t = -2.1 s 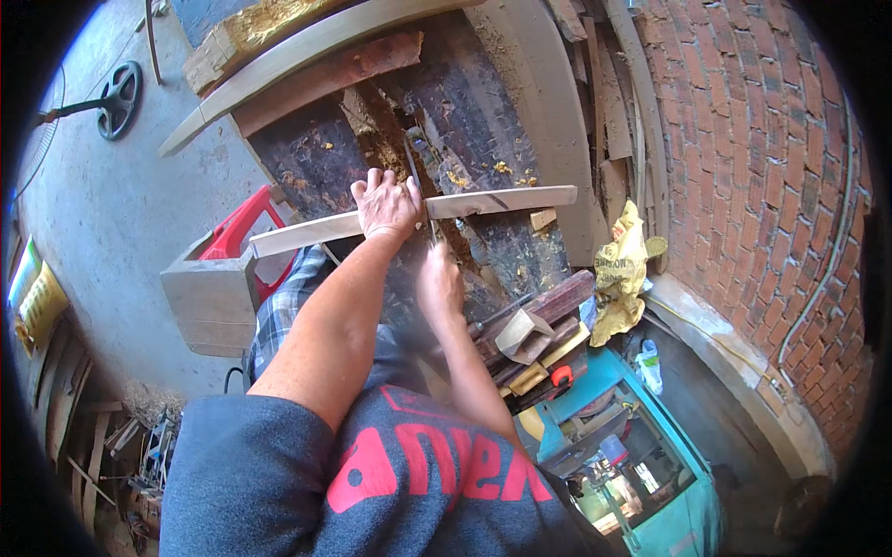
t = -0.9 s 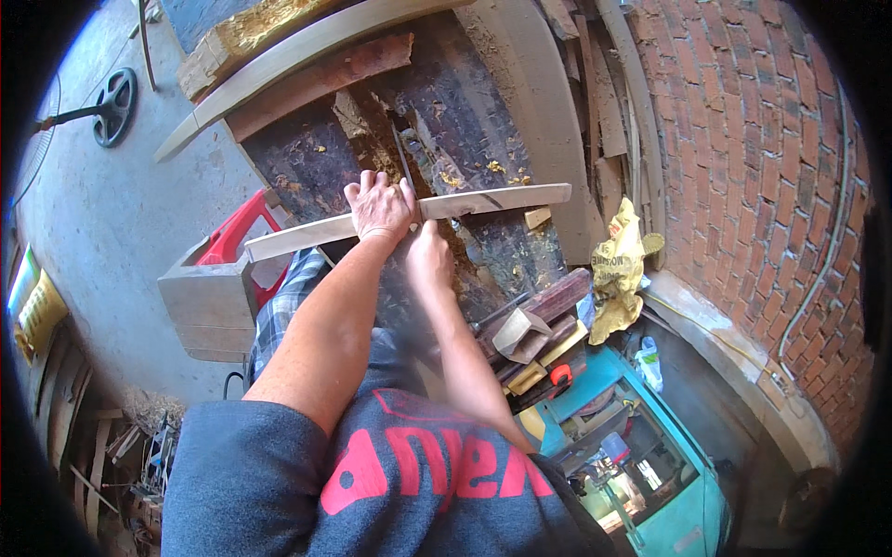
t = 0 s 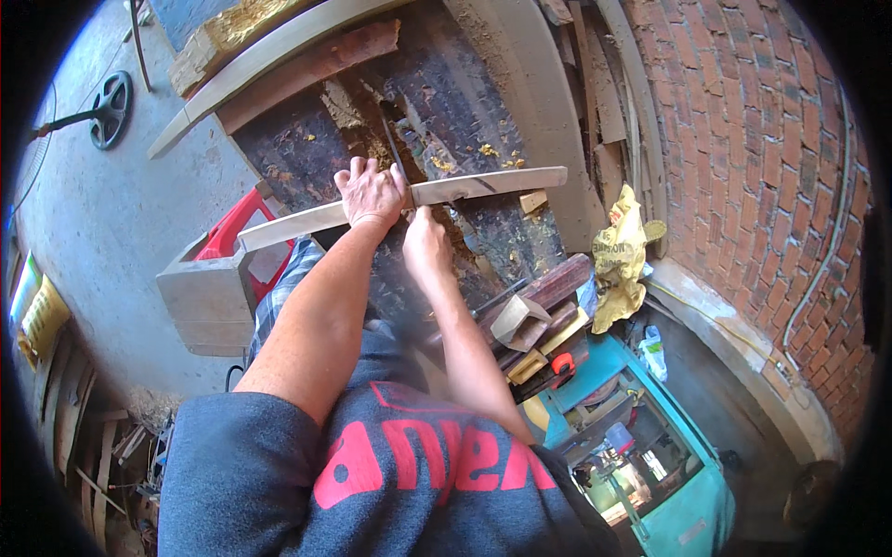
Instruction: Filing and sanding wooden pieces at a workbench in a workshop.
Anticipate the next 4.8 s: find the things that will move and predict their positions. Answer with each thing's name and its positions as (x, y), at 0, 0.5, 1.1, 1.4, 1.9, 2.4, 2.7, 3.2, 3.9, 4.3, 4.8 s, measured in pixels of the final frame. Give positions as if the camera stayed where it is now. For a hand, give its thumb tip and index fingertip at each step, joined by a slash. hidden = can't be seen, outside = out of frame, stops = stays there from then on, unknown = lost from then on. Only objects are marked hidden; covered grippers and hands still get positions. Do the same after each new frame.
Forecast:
long thin metal file: (397, 157) (415, 202) (396, 153) (409, 186) (396, 155) (409, 190) (395, 159) (411, 192) (398, 163) (400, 166) (420, 216)
right hand: (420, 228)/(423, 227) (423, 239)/(425, 241) (423, 228)/(424, 226) (424, 240)/(427, 240) (421, 227)/(422, 228) (427, 238)/(430, 243) (422, 224)/(423, 232) (426, 236)/(428, 241) (423, 228)/(426, 233) (424, 225)/(423, 227) (430, 256)/(435, 263)

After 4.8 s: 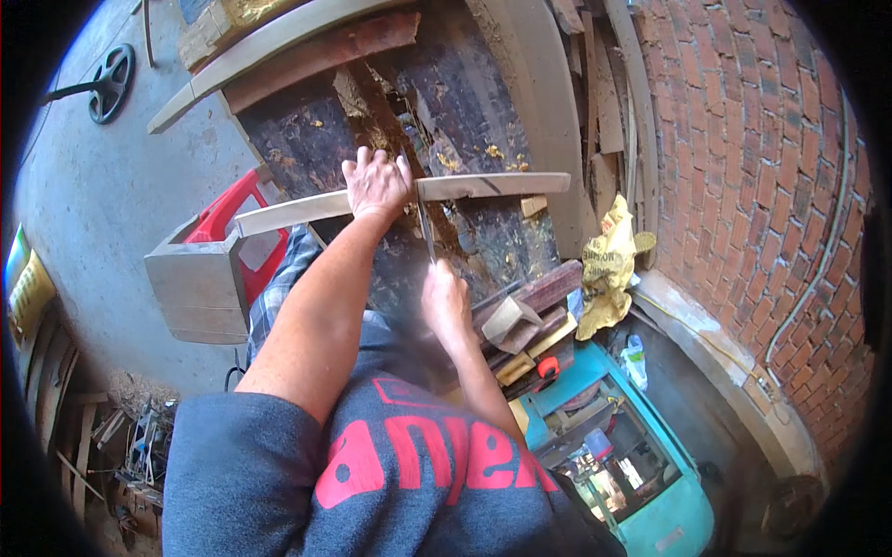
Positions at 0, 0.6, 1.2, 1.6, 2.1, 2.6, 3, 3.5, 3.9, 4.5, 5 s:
long thin metal file: (421, 212) (412, 176) (408, 158) (407, 168) (404, 174) (407, 147) (414, 198) (404, 169) (398, 151) (413, 202) (409, 180)
left hand: (402, 161)/(388, 174) (399, 154)/(384, 165) (408, 179)/(395, 170) (391, 207)/(396, 189) (400, 208)/(399, 200) (408, 159)/(394, 169) (407, 157)/(391, 170) (406, 157)/(390, 172) (399, 163)/(384, 169) stops
right hand: (428, 253)/(432, 260) (424, 238)/(423, 244) (417, 207)/(418, 213) (414, 225)/(417, 229) (418, 223)/(423, 228) (418, 201)/(419, 205) (423, 237)/(426, 247) (419, 224)/(417, 227) (413, 210)/(413, 212) (420, 238)/(421, 251) (418, 230)/(418, 240)

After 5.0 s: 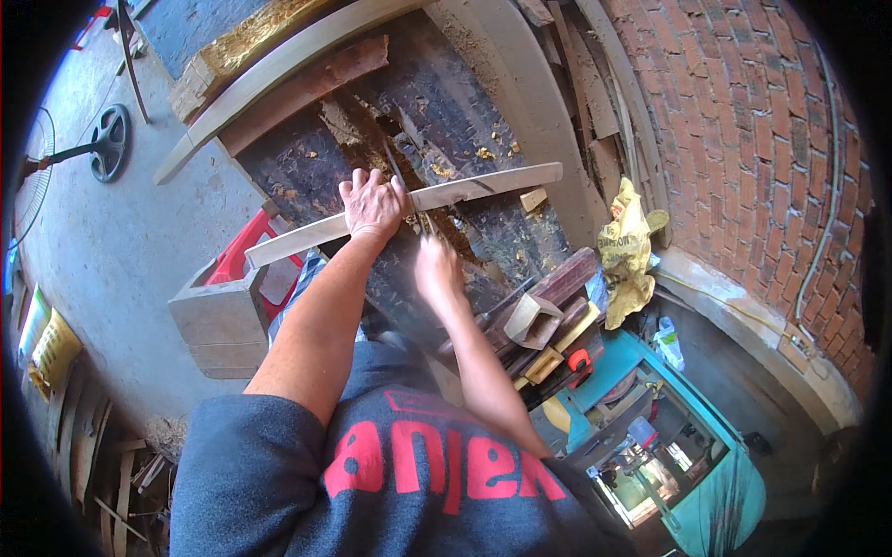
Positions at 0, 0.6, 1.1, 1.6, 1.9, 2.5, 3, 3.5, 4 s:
long thin metal file: (408, 195) (397, 175) (397, 172) (401, 180) (428, 231) (408, 190) (413, 198) (419, 210) (412, 191)
right hand: (425, 241)/(427, 251) (418, 220)/(421, 229) (421, 221)/(425, 227) (427, 228)/(430, 237) (444, 270)/(450, 278) (425, 236)/(430, 245) (433, 247)/(435, 259) (441, 260)/(443, 273) (430, 237)/(431, 245)

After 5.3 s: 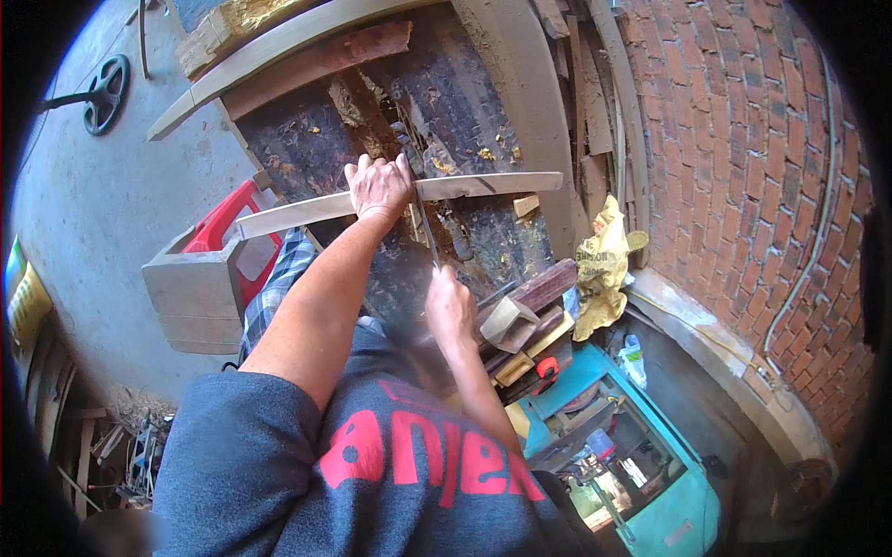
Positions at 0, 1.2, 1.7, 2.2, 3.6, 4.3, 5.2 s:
long thin metal file: (422, 216) (411, 177) (409, 167) (399, 172) (520, 264) (477, 228) (470, 144)
pale wooden strip: (325, 206) (321, 201) (323, 202) (317, 223) (316, 242) (319, 214) (353, 284)
wooden strip with dark streak: (489, 184) (491, 185) (491, 182) (486, 203) (478, 232) (494, 200) (479, 272)
left hand: (403, 157)/(390, 177) (400, 156)/(386, 177) (404, 156)/(389, 175) (392, 219)/(392, 203) (382, 243)/(391, 226) (401, 211)/(402, 190) (411, 301)/(416, 296)
right hand: (436, 268)/(441, 277) (421, 219)/(420, 227) (420, 220)/(420, 227) (412, 232)/(415, 236) (473, 300)/(475, 297) (442, 289)/(441, 293) (474, 229)/(473, 236)

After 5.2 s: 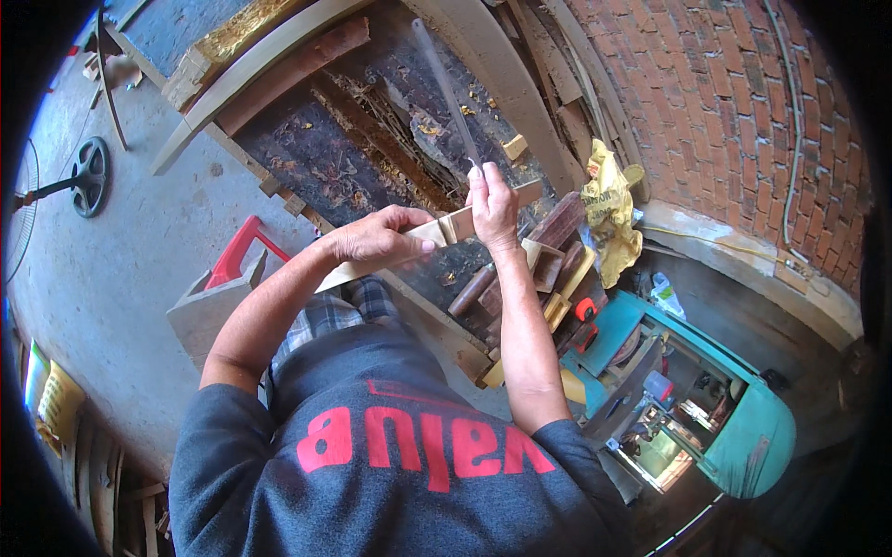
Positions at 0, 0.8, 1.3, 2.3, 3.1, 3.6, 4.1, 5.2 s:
long thin metal file: (447, 97) (425, 90) (411, 178) (419, 176) (417, 168) (411, 165) (395, 135) (421, 209)
pale wooden strip: (376, 255) (329, 206) (322, 206) (294, 251) (294, 251) (321, 201) (315, 189) (328, 187)
wooden strip with dark streak: (491, 210) (474, 131) (470, 132) (457, 169) (457, 169) (457, 169) (466, 137) (467, 134)
left hand: (435, 244)/(438, 244) (403, 189)/(406, 177) (394, 190)/(393, 182) unknown
right hand: (473, 170)/(475, 178) (446, 162)/(449, 168) (444, 236)/(446, 237) (443, 227)/(448, 231) (441, 223)/(447, 228) (438, 224)/(441, 230) (423, 191)/(429, 194) (437, 244)/(443, 250)

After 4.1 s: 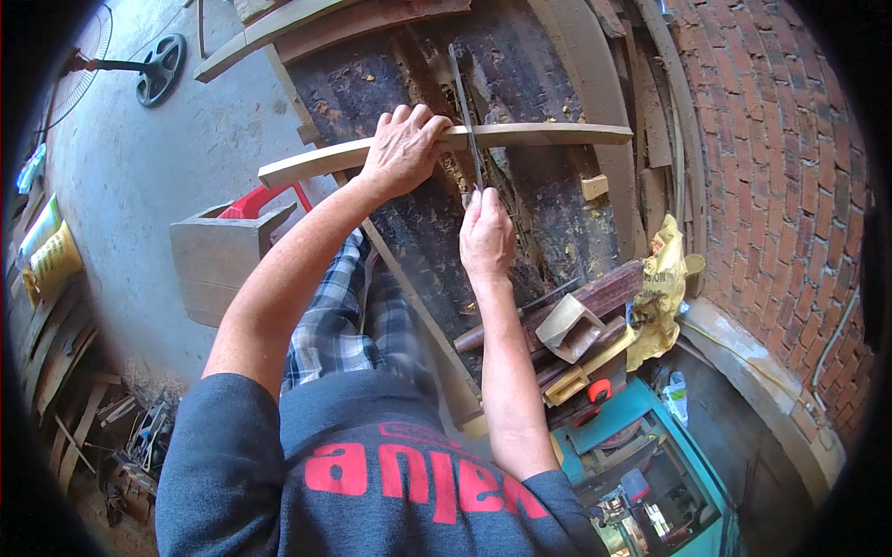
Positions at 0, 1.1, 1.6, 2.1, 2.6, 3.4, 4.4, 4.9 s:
long thin metal file: (466, 123) (466, 218) (601, 136) (612, 174) (607, 211) (595, 385) (531, 360) (527, 367)
pale wooden strip: (357, 153) (370, 153) (429, 231) (435, 257) (467, 232) (426, 213) (546, 124) (547, 131)
wooden strip with dark streak: (549, 134) (548, 148) stops
left hand: (447, 146)/(446, 130) (447, 116)/(434, 138) (501, 177)/(487, 227) (548, 217)/(542, 259) (495, 228)/(492, 237) (442, 209)/(434, 222) (586, 133)/(575, 119) (574, 161)/(572, 129)
right hand: (475, 197)/(481, 204) (469, 264)/(474, 273) (528, 221)/(519, 234) (543, 239)/(557, 226) (553, 243)/(546, 256) (547, 400)/(541, 398) (478, 374)/(506, 380) (475, 371)/(501, 377)

